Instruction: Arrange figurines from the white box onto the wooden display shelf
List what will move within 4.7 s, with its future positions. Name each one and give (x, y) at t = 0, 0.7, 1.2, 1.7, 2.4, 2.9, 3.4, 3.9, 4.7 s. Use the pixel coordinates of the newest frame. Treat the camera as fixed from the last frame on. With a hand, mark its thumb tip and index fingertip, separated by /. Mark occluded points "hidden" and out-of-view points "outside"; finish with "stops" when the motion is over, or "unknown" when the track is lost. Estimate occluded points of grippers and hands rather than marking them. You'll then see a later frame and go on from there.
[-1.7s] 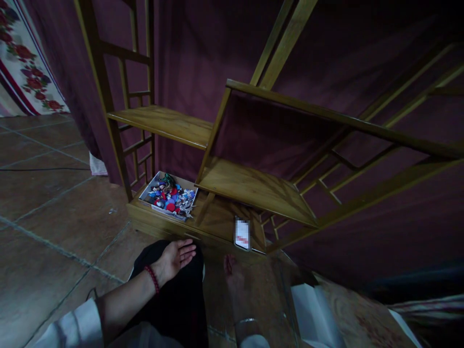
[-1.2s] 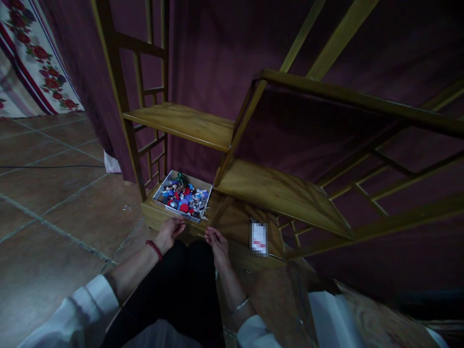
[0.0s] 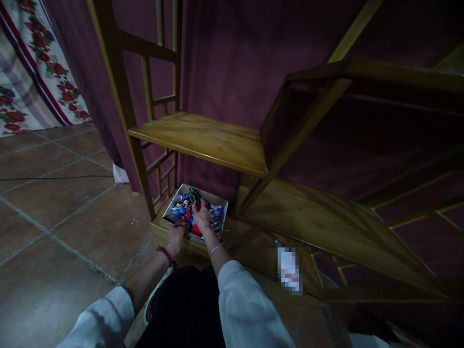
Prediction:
green caped figurine: (193, 197) (197, 197) (205, 198) (206, 211) (204, 223) (207, 231) (210, 237) (211, 241) (226, 264)
left hand: (187, 227)/(188, 225) (187, 225)/(188, 222) (185, 223)/(187, 218) (185, 217)/(186, 210) (187, 231)/(187, 227) (189, 238)/(188, 237) (191, 245)/(192, 242) (197, 254)/(198, 245) (223, 278)/(216, 272)
right hand: (194, 206)/(199, 199) (195, 202)/(199, 196) (204, 205)/(206, 204) (207, 220)/(210, 221) (208, 232)/(209, 231) (215, 238)/(210, 237) (215, 241)/(212, 242) (216, 247)/(215, 245) (234, 275)/(230, 271)

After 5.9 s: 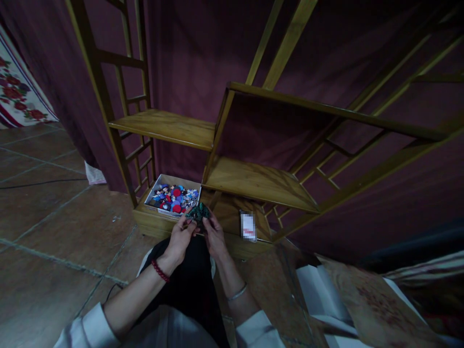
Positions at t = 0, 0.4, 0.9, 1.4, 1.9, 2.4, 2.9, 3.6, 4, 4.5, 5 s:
green caped figurine: (198, 215) (198, 215) (203, 212) (208, 212) (213, 210) (214, 210) (222, 208) (233, 199) (244, 195) (259, 191) (282, 179)
left hand: (198, 221)/(192, 208) (198, 221)/(193, 208) (199, 217)/(196, 206) (205, 219)/(203, 213) (214, 219)/(208, 216) (217, 220)/(210, 216) (222, 218)/(215, 213) (234, 212)/(225, 205) (242, 208)/(232, 201) (255, 206)/(248, 196) (281, 192)/(273, 182)
right hand: (205, 219)/(207, 208) (205, 219)/(204, 212) (206, 218)/(207, 214) (212, 217)/(213, 215) (216, 217)/(216, 216) (216, 219)/(217, 216) (222, 222)/(221, 214) (233, 217)/(230, 206) (241, 213)/(242, 202) (256, 209)/(257, 197) (279, 202)/(279, 186)

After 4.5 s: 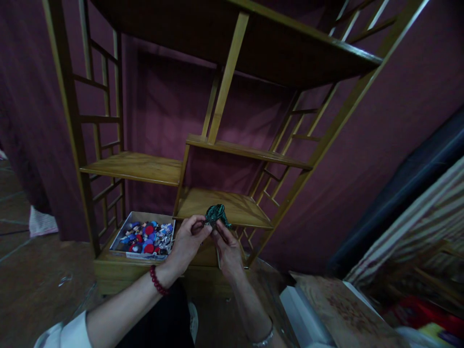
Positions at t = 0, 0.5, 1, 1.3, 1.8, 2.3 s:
green caped figurine: (215, 216) (228, 204) (239, 195) (246, 191) (256, 173) (267, 153)
left hand: (211, 228)/(207, 221) (225, 214)/(221, 207) (236, 206)/(234, 199) (240, 202)/(235, 196) (250, 184)/(244, 180) (261, 162)/(254, 158)
right hand: (215, 231)/(217, 221) (228, 222)/(229, 210) (240, 212)/(242, 202) (247, 209)/(248, 199) (258, 191)/(259, 184) (268, 169)/(270, 165)

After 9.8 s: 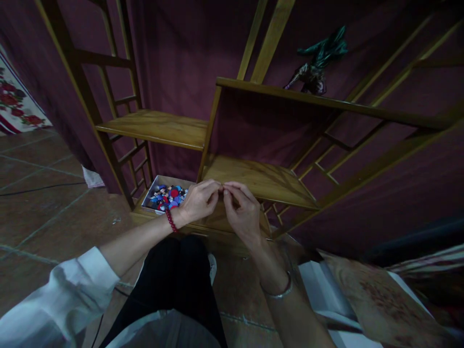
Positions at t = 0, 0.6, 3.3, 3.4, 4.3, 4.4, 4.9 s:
left hand: (214, 193)/(224, 193) (193, 218)/(197, 219) (186, 215)/(185, 212) (185, 213)/(185, 211) (181, 202)/(182, 204) stops
right hand: (230, 193)/(221, 188) (200, 217)/(193, 215) (188, 209)/(185, 208) (188, 209)/(185, 208) (184, 212)/(179, 208) (184, 212)/(179, 209) (181, 217)/(176, 213)

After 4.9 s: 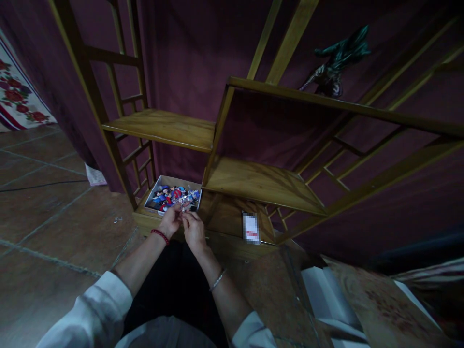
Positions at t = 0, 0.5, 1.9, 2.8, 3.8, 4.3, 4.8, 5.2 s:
white and silver figurine: (186, 202) (182, 205) (183, 206) (184, 209) (184, 209) (185, 210) (185, 211) (190, 212)
right hand: (185, 219)/(179, 214) (181, 225)/(178, 217) (190, 206)/(189, 200) (192, 207)/(191, 205) (192, 209)/(192, 209) (192, 211)/(192, 211) stops

